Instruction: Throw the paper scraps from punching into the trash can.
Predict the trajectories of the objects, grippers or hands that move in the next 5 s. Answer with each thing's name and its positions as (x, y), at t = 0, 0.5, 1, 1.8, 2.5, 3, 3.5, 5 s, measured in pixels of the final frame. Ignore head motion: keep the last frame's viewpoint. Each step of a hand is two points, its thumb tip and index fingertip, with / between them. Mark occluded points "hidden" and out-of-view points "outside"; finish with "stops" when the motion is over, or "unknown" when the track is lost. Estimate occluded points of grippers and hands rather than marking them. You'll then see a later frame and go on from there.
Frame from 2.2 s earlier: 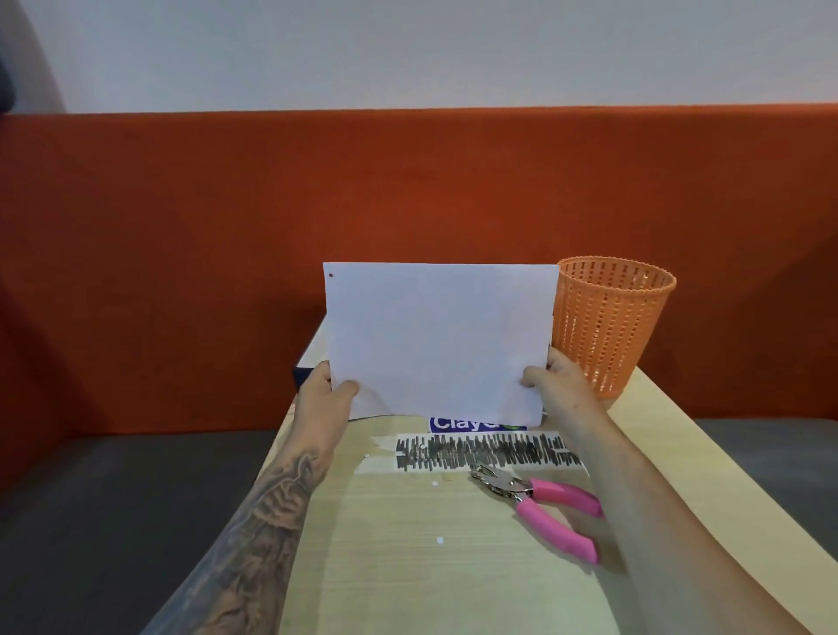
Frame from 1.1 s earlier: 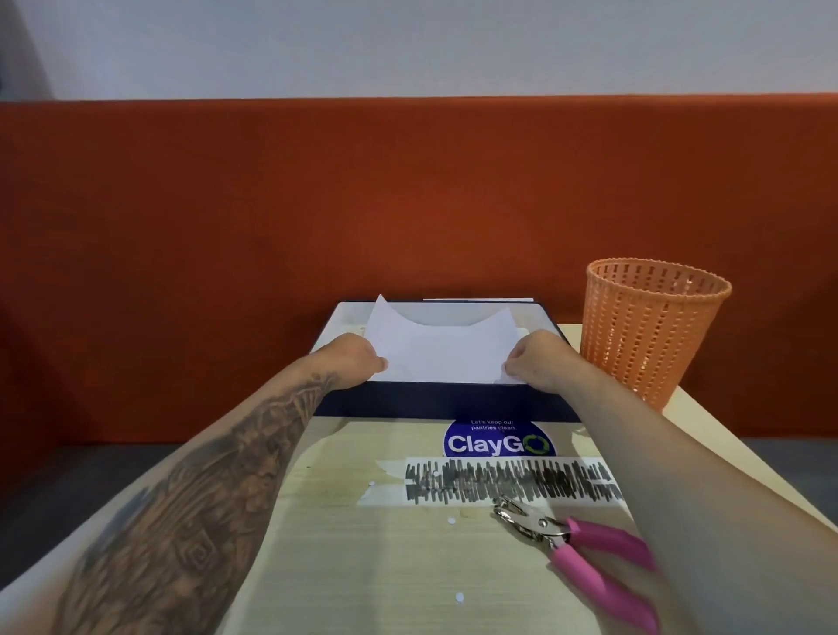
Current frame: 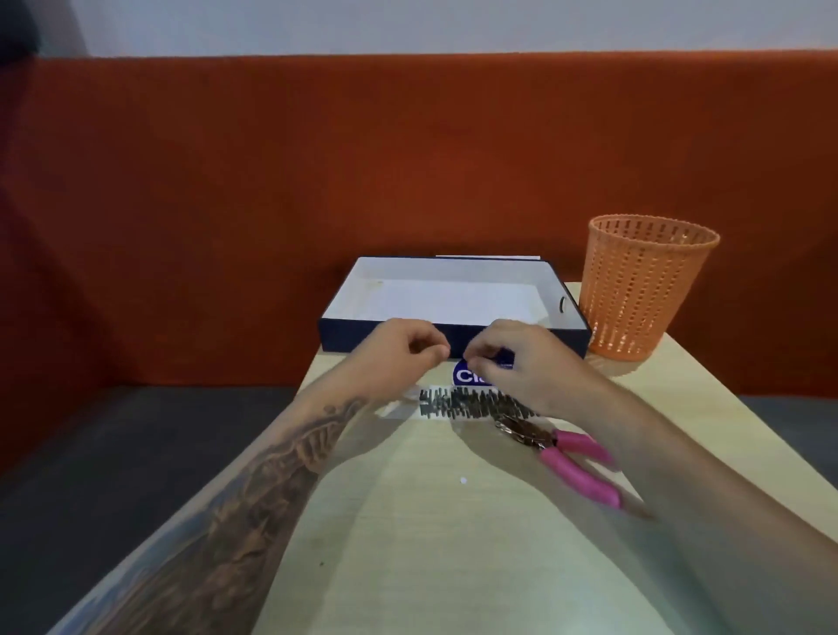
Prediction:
tiny white paper scrap: (463, 481) (463, 481) (475, 481) (459, 462) stops
tiny white paper scrap: (454, 426) (454, 426) hidden hidden hidden (457, 396) hidden hidden
left hand: (445, 347)/(450, 353) (438, 404)/(449, 408) (473, 480)/(460, 435) (451, 455)/(455, 448) (463, 461)/(461, 468) (457, 390)/(453, 403) (598, 202)/(600, 217) (608, 229)/(604, 229)
right hand: (474, 363)/(465, 364) (474, 430)/(448, 438) (488, 460)/(460, 465) (477, 422)/(478, 433) (477, 421)/(483, 434) (511, 372)/(512, 388) (685, 183)/(671, 197) (640, 215)/(633, 216)

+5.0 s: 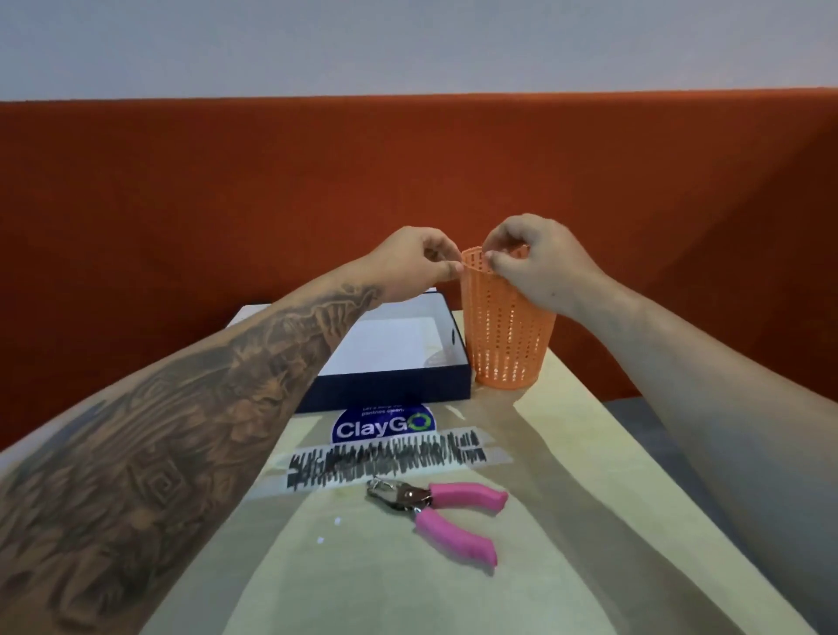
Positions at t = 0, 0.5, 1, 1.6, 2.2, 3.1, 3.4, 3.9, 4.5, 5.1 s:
orange plastic trash basket: (508, 318) (543, 328) (525, 331) stops
left hand: (463, 265)/(462, 264) (345, 413)/(348, 409) (375, 412)/(379, 410) (317, 512)/(322, 504) (311, 534)/(314, 537) (316, 522)/(302, 532) (304, 477)/(295, 489) (319, 535)/(318, 536) (315, 491)/(300, 512) (324, 525)/(332, 523)
right hand: (488, 250)/(483, 251) (480, 318)/(462, 285) (490, 298)/(470, 285) (341, 511)/(331, 510) (315, 500)/(320, 503) (365, 468)/(372, 488) (400, 441)/(402, 465) (387, 458)/(392, 479) (390, 446)/(390, 471) (393, 449)/(396, 473)

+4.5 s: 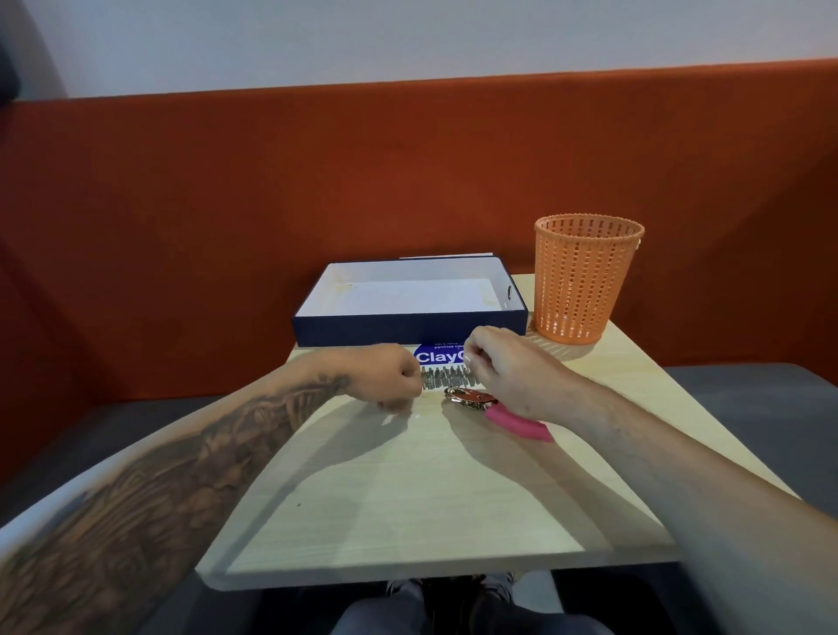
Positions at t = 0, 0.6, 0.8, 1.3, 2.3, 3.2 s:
tiny white paper scrap: (416, 416) (416, 416) (416, 416) (416, 416) (423, 369) hidden
tiny white paper scrap: hidden hidden hidden hidden (477, 354) (591, 211)
left hand: (413, 386)/(401, 400) (420, 409)/(424, 411) (424, 413)/(420, 410) (410, 396)/(401, 402) (418, 370)/(411, 379) (573, 205)/(573, 216)
right hand: (471, 354)/(472, 369) (472, 358)/(476, 372) (466, 361)/(471, 376) (470, 361)/(472, 374) (480, 354)/(480, 366) (587, 209)/(586, 219)

